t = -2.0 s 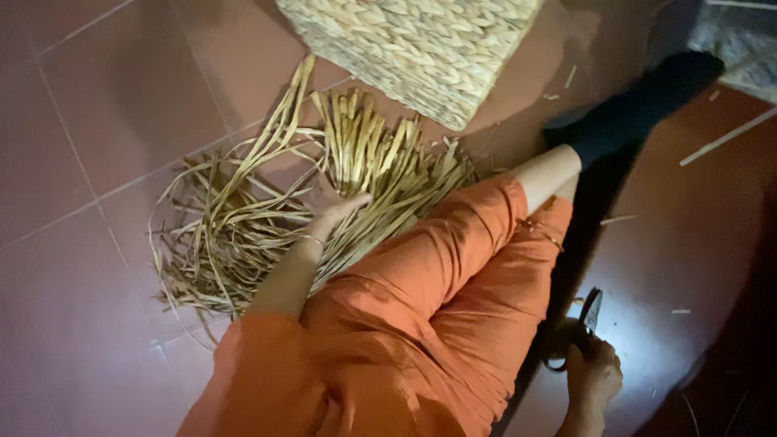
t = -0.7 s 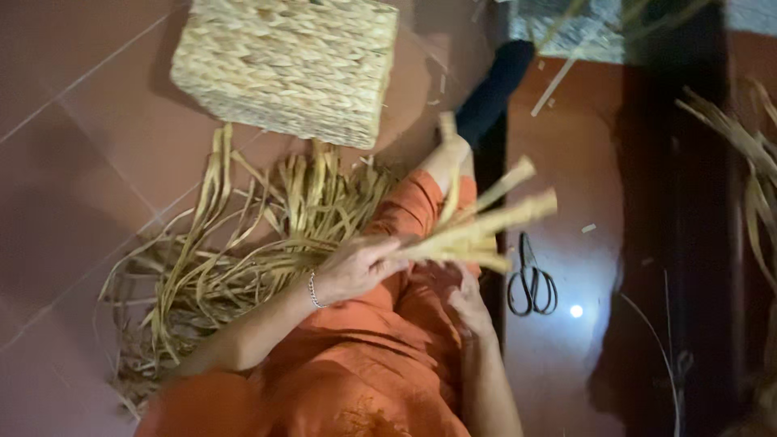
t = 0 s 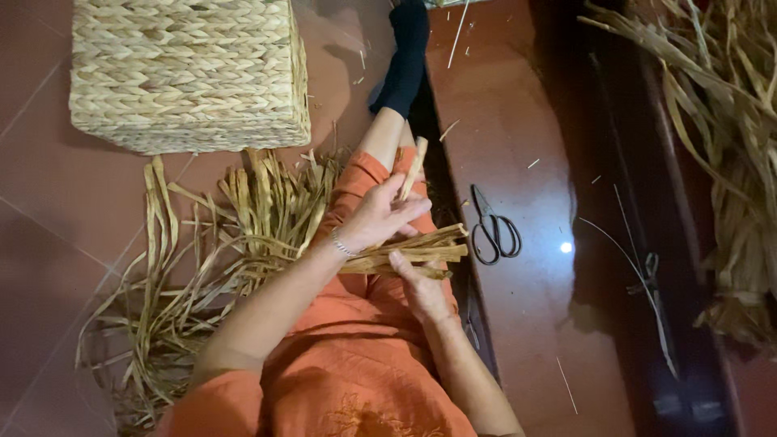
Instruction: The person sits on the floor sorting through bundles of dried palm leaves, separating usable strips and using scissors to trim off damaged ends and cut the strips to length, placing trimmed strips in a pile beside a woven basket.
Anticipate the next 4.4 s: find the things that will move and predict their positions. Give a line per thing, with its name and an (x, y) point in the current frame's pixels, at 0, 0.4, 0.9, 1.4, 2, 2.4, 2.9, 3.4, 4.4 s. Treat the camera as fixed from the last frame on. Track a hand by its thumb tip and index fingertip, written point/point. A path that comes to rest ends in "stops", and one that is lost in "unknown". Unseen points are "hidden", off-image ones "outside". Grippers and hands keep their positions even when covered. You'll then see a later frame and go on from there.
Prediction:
black metal scissors: (490, 227) (490, 227) (490, 227) (490, 227) (490, 227) (490, 227) (490, 228) (500, 241) (427, 275)
bundle of dried leaf strips: (358, 260) (358, 260) (353, 252) (345, 243) (349, 258) (342, 241) (327, 233) stops
left hand: (419, 207)/(420, 189) (419, 213)/(424, 214) (431, 253)/(434, 201) (419, 227)/(415, 210) (424, 228)/(422, 204) (442, 261)/(439, 250) (431, 248)/(435, 246) (420, 230)/(419, 231) (415, 241)/(420, 241)
right hand: (397, 254)/(403, 230) (433, 233)/(420, 229) (447, 229)/(446, 219) (400, 261)/(402, 254) (457, 249)/(457, 243) (463, 251)/(467, 237) (490, 248)/(497, 233) (490, 245)/(506, 236) (410, 286)/(434, 246)

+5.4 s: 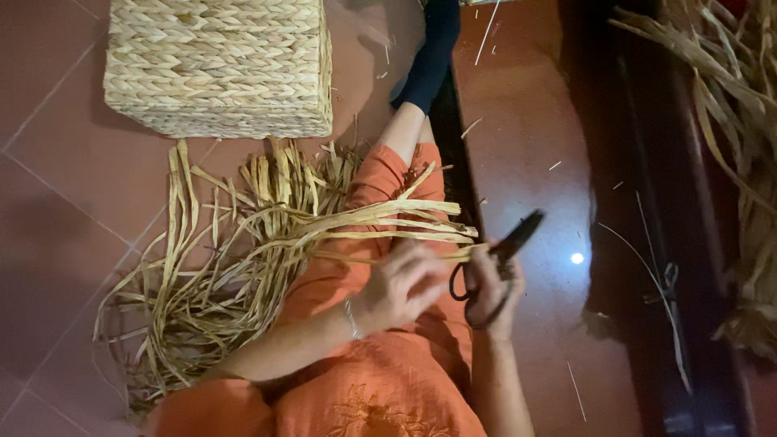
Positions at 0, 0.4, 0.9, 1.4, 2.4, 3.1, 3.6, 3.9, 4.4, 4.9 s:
black metal scissors: (495, 261) (548, 280) (574, 304) (491, 274) (488, 276) (536, 291) (652, 343) (614, 355) (605, 370) (599, 355)
bundle of dried leaf strips: (342, 223) (342, 223) (342, 223) (342, 223) (342, 223) (342, 223) (342, 223) (342, 223) (342, 223) (373, 221)
single long dried leaf strip: (330, 256) (357, 232) (376, 266) (408, 322) (413, 332) (394, 282) (462, 223) (532, 183) (552, 203) (556, 199)
left hand: (446, 286)/(445, 269) (334, 224)/(360, 227) (258, 162)/(268, 153) (387, 231)/(390, 219) (402, 254)/(409, 251) (354, 196)/(363, 192) (356, 170)/(363, 167) (443, 118)/(435, 93) (408, 187)/(401, 183) (413, 180)/(414, 182)
right hand: (478, 251)/(482, 244) (534, 264)/(546, 255) (554, 290)/(567, 280) (470, 280)/(472, 270) (500, 278)/(468, 273) (519, 282)/(523, 273) (651, 323)/(665, 316) (632, 332)/(634, 340) (614, 349)/(623, 363) (601, 333)/(615, 338)

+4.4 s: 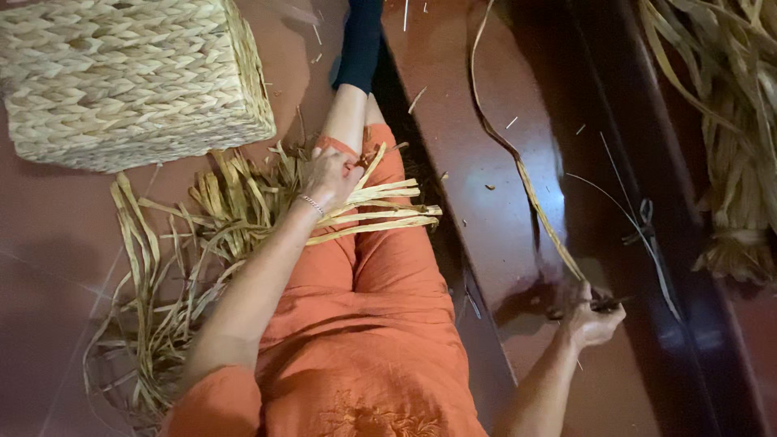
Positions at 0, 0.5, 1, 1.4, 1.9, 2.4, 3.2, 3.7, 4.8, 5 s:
black metal scissors: (591, 308) (579, 298) (452, 233) (442, 232) (422, 237) (418, 236) (460, 236) (429, 227) (423, 226) (432, 226)
bundle of dried leaf strips: (334, 216) (328, 213) (301, 225) (297, 226) (291, 226) (295, 227) (310, 226) stops
left hand: (360, 169)/(353, 166) (364, 161)/(366, 162) (380, 181)/(378, 181) (389, 210)/(385, 208) (410, 193)/(408, 189) (405, 207)/(407, 207) (414, 191)/(403, 190) (408, 193)/(401, 199) (410, 199)/(398, 211) (411, 206)/(398, 217)
right hand: (596, 287)/(608, 298) (578, 276)/(593, 278) (455, 238)/(438, 222) (435, 221)/(424, 213) (409, 241)/(420, 203) (406, 239)/(415, 216) (472, 227)/(446, 220) (424, 224)/(420, 216) (422, 227)/(404, 228) (440, 217)/(410, 229)

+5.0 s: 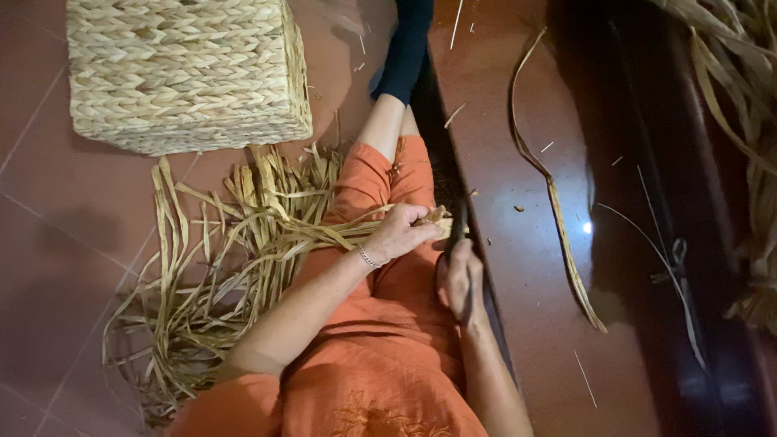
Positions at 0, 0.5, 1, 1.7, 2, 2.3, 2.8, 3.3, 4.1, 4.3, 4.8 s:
black metal scissors: (459, 246) (487, 261) (471, 257) (448, 249) (447, 249) (449, 247) (510, 257) (495, 263) (445, 255) (441, 252) (440, 248)
left hand: (439, 224)/(426, 234) (423, 203)/(425, 194) (441, 201)/(428, 202) (438, 221)/(426, 221) (438, 218)/(422, 223) (438, 221)/(423, 223) (423, 199)/(418, 198) (436, 236)/(432, 224) (430, 220)/(426, 218) stops
right hand: (469, 239)/(436, 247) (512, 246)/(467, 248) (476, 245)/(448, 247) (448, 247)/(439, 246) (448, 247)/(435, 259) (453, 242)/(438, 258) (504, 242)/(489, 242) (508, 248)/(482, 248) (439, 246)/(439, 228) (435, 249)/(436, 237) (438, 245)/(431, 243)

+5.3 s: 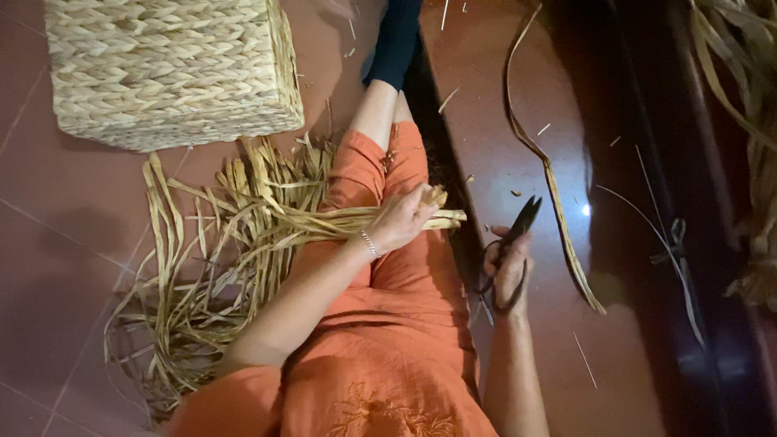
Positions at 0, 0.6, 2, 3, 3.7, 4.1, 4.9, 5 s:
black metal scissors: (511, 245) (493, 246) (428, 219) (507, 222) (501, 234) (454, 233) (402, 228) (404, 230)
bundle of dried leaf strips: (330, 223) (333, 218) (301, 221) (316, 225) (333, 220) (310, 227) (250, 247) (252, 247)
left hand: (436, 208)/(429, 204) (432, 203)/(427, 198) (409, 182)/(408, 181) (427, 186)/(426, 184) (450, 194)/(437, 199) (418, 195)/(403, 194) (371, 202)/(366, 199) (372, 204)/(368, 200)
right hand: (528, 233)/(492, 230) (494, 235)/(475, 232) (421, 221)/(422, 197) (529, 211)/(491, 204) (509, 228)/(486, 221) (440, 222)/(451, 204) (399, 237)/(401, 200) (399, 239)/(401, 203)

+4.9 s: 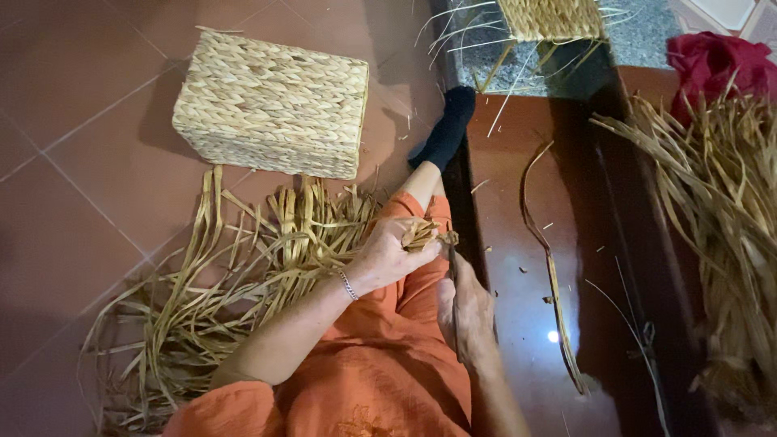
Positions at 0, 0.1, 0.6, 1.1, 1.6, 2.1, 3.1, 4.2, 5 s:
black metal scissors: (453, 273) (453, 276) (458, 279) (478, 282) (479, 284) (545, 292) (609, 404) outside outside
bundle of dried leaf strips: (328, 259) (329, 260) (332, 264) (355, 274) (370, 282) (409, 267) (476, 287) (482, 320) (493, 325)
left hand: (437, 246)/(430, 244) (437, 247)/(431, 245) (442, 259)/(430, 261) (471, 263)/(467, 262) (458, 264)/(463, 222) (454, 327)/(459, 319) (358, 175)/(366, 181) (426, 303)/(425, 306) (390, 225)/(395, 224)
right hand: (449, 280)/(457, 251) (448, 282)/(455, 254) (457, 283)/(450, 276) (456, 279)/(458, 268) (453, 282)/(459, 265) (540, 274)/(529, 272) (656, 400)/(625, 396) outside outside

